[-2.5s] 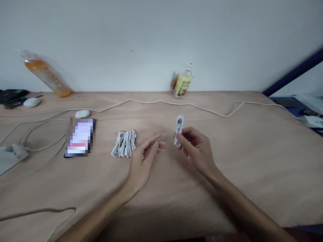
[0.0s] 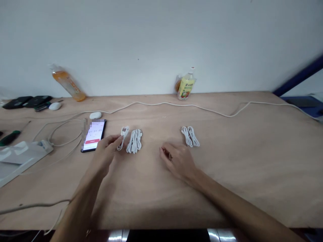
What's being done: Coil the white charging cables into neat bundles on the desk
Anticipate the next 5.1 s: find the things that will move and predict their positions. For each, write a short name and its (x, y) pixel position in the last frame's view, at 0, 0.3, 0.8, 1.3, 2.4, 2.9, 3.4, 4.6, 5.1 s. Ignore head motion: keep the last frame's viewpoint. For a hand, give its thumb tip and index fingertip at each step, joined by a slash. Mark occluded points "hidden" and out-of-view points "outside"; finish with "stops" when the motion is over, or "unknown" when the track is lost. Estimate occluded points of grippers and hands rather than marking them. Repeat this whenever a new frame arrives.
coiled white charging cable: (123, 138) (148, 140) (160, 144) (161, 144) (165, 143) stops
left hand: (128, 136)/(126, 140) (149, 138)/(153, 138) (162, 136)/(170, 137) (165, 138)/(167, 135) (169, 144)/(166, 132) stops
right hand: (163, 148)/(162, 156) (165, 146)/(165, 154) (169, 144)/(166, 145) (165, 149)/(165, 147) (166, 143)/(168, 146) (168, 144)/(171, 149) (167, 144)/(167, 144) (170, 145)/(167, 149) (167, 148)/(170, 151)

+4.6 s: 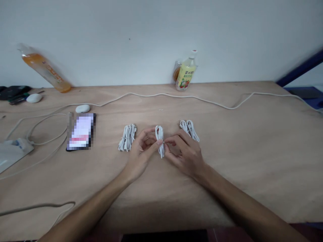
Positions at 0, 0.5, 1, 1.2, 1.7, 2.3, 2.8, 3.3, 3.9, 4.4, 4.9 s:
left hand: (164, 141)/(159, 131) (165, 141)/(162, 129) (162, 138)/(158, 128) (162, 138)/(158, 129) (162, 139)/(157, 130) (163, 139)/(151, 132) (163, 138)/(152, 133) (162, 138)/(155, 132) stops

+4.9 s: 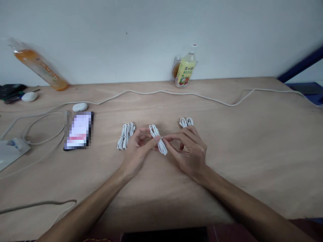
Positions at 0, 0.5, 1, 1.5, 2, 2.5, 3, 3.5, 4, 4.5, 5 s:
coiled white charging cable: (158, 139) (157, 138) (157, 137) (156, 136) (148, 130) (153, 139) (160, 142) stops
white twist tie: (161, 137) (161, 137) (161, 138) (161, 141) (156, 145) (159, 178) (157, 184) (152, 193) (165, 139) stops
left hand: (161, 136)/(155, 132) (160, 135)/(155, 130) (159, 135)/(157, 127) (160, 136)/(153, 128) (152, 129)/(141, 126) (157, 134)/(149, 131) (161, 139)/(157, 140) (162, 129)/(160, 136) (160, 140)/(165, 139) (160, 141)/(162, 143) (157, 142)/(161, 143)
right hand: (166, 136)/(163, 142) (165, 136)/(162, 138) (162, 137)/(162, 142) (159, 141)/(164, 147) (157, 149)/(163, 154) (162, 172)/(173, 178) unknown

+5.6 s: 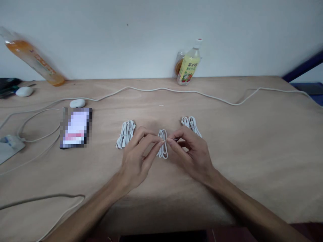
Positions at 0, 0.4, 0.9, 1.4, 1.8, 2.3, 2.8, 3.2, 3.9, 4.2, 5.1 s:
white twist tie: (167, 140) (166, 142) (166, 141) (166, 143) (166, 143) (167, 140) (167, 139) (164, 135) (163, 137) (161, 136) (159, 138)
left hand: (161, 142)/(164, 144) (161, 142)/(164, 144) (159, 141)/(163, 143) (161, 143)/(165, 144) (159, 144)/(165, 146) (159, 141)/(161, 143) (159, 141)/(161, 143) (158, 137)/(159, 139) (160, 138)/(161, 140) (163, 138)/(161, 137) (165, 138)/(165, 143)

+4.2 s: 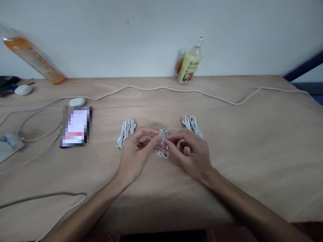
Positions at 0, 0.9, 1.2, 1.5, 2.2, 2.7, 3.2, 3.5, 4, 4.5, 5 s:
left hand: (164, 137)/(161, 136) (166, 138)/(166, 143) (166, 139)/(167, 145) (166, 141)/(167, 147) (167, 142)/(166, 145) (166, 139)/(165, 148) (167, 139)/(164, 148) (167, 139)/(163, 152) (166, 138)/(161, 151) (168, 138)/(160, 151) (166, 139)/(163, 151)

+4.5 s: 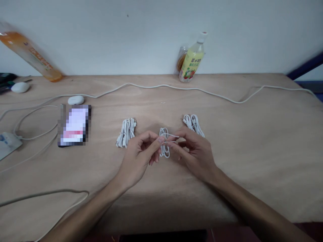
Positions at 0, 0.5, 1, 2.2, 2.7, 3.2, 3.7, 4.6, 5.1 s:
white twist tie: (168, 136) (169, 137) (166, 136) (164, 134) (162, 135) (161, 135) (162, 136) (163, 135) (165, 133)
left hand: (169, 137)/(161, 150) (167, 138)/(164, 150) (167, 138)/(163, 151) (167, 138)/(163, 149) (168, 139)/(167, 145) (167, 140)/(166, 145) (171, 143)/(166, 148) (165, 135)/(164, 148) (162, 132)/(162, 140)

